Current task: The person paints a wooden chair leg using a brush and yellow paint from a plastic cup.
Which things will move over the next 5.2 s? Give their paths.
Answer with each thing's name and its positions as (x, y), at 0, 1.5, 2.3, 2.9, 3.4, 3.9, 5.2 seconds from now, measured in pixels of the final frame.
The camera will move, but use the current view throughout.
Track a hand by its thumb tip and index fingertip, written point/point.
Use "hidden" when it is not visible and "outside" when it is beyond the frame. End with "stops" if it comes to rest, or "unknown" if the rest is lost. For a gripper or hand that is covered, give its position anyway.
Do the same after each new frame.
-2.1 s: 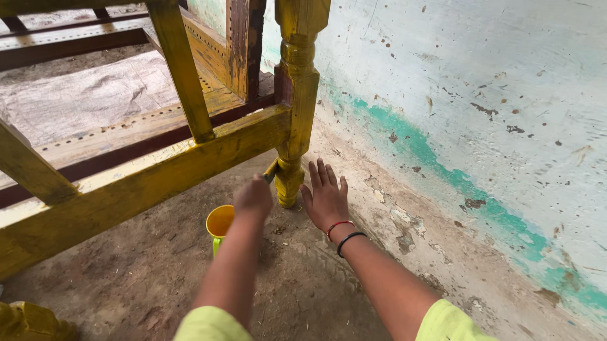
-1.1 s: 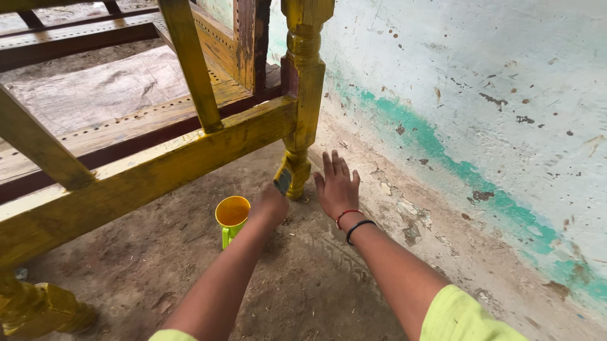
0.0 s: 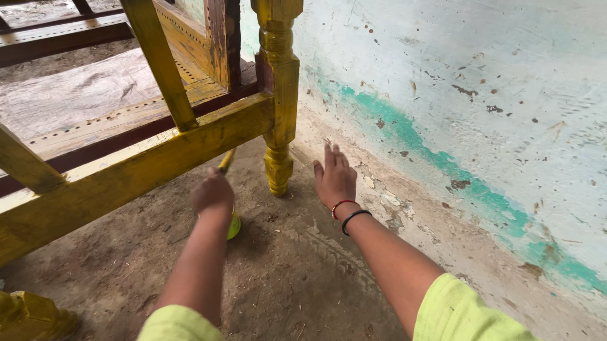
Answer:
paintbrush with yellow-coated bristles: (225, 164) (210, 171) (293, 182) (219, 174) (262, 179) (283, 182) (272, 197)
left hand: (221, 176)/(218, 176) (210, 181)/(204, 182) (282, 197)/(279, 194) (210, 186)/(208, 189) (252, 184)/(256, 199) (276, 192)/(272, 188) (270, 202)/(268, 209)
right hand: (315, 163)/(327, 146) (310, 160)/(324, 145) (315, 158)/(330, 144) (293, 171)/(303, 150) (298, 161)/(306, 139) (303, 162)/(311, 141) (312, 157)/(323, 139)

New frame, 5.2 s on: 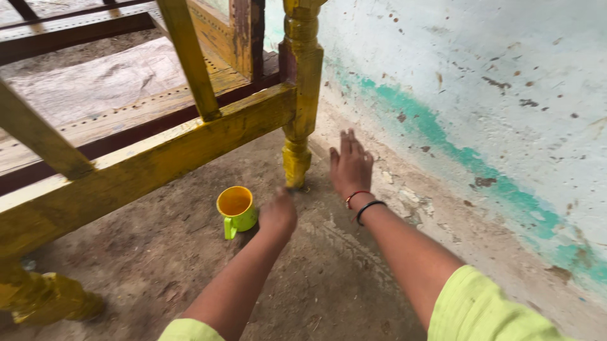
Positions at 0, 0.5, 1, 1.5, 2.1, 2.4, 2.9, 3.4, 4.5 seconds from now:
paintbrush with yellow-coated bristles: (289, 189) (291, 178) (245, 170) (292, 188) (272, 179) (238, 177) (292, 181) (279, 170) (313, 164)
left hand: (287, 194)/(285, 202) (284, 186)/(281, 184) (241, 177)/(242, 187) (288, 191)/(286, 197) (260, 192)/(258, 187) (231, 190)/(225, 192) (288, 184)/(284, 179) (265, 183)/(261, 176) (304, 174)/(301, 172)
right hand: (332, 150)/(343, 132) (334, 149)/(345, 132) (330, 148)/(342, 131) (328, 149)/(341, 134) (328, 149)/(340, 135) (324, 150)/(333, 137) (327, 151)/(337, 140) (318, 143)/(328, 131) (327, 128)/(338, 122)

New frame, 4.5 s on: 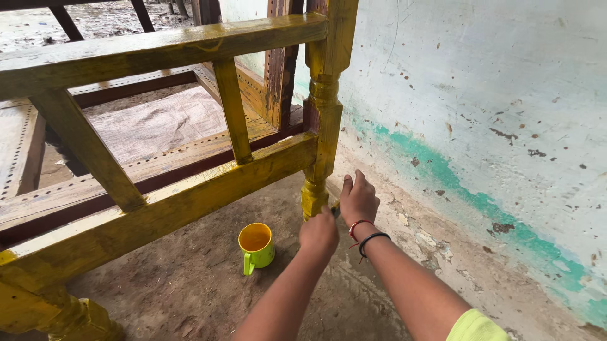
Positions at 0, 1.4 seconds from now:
paintbrush with yellow-coated bristles: (334, 210) (268, 229)
left hand: (324, 219)/(321, 217) (287, 246)/(292, 252)
right hand: (347, 177)/(358, 172) (282, 239)/(280, 246)

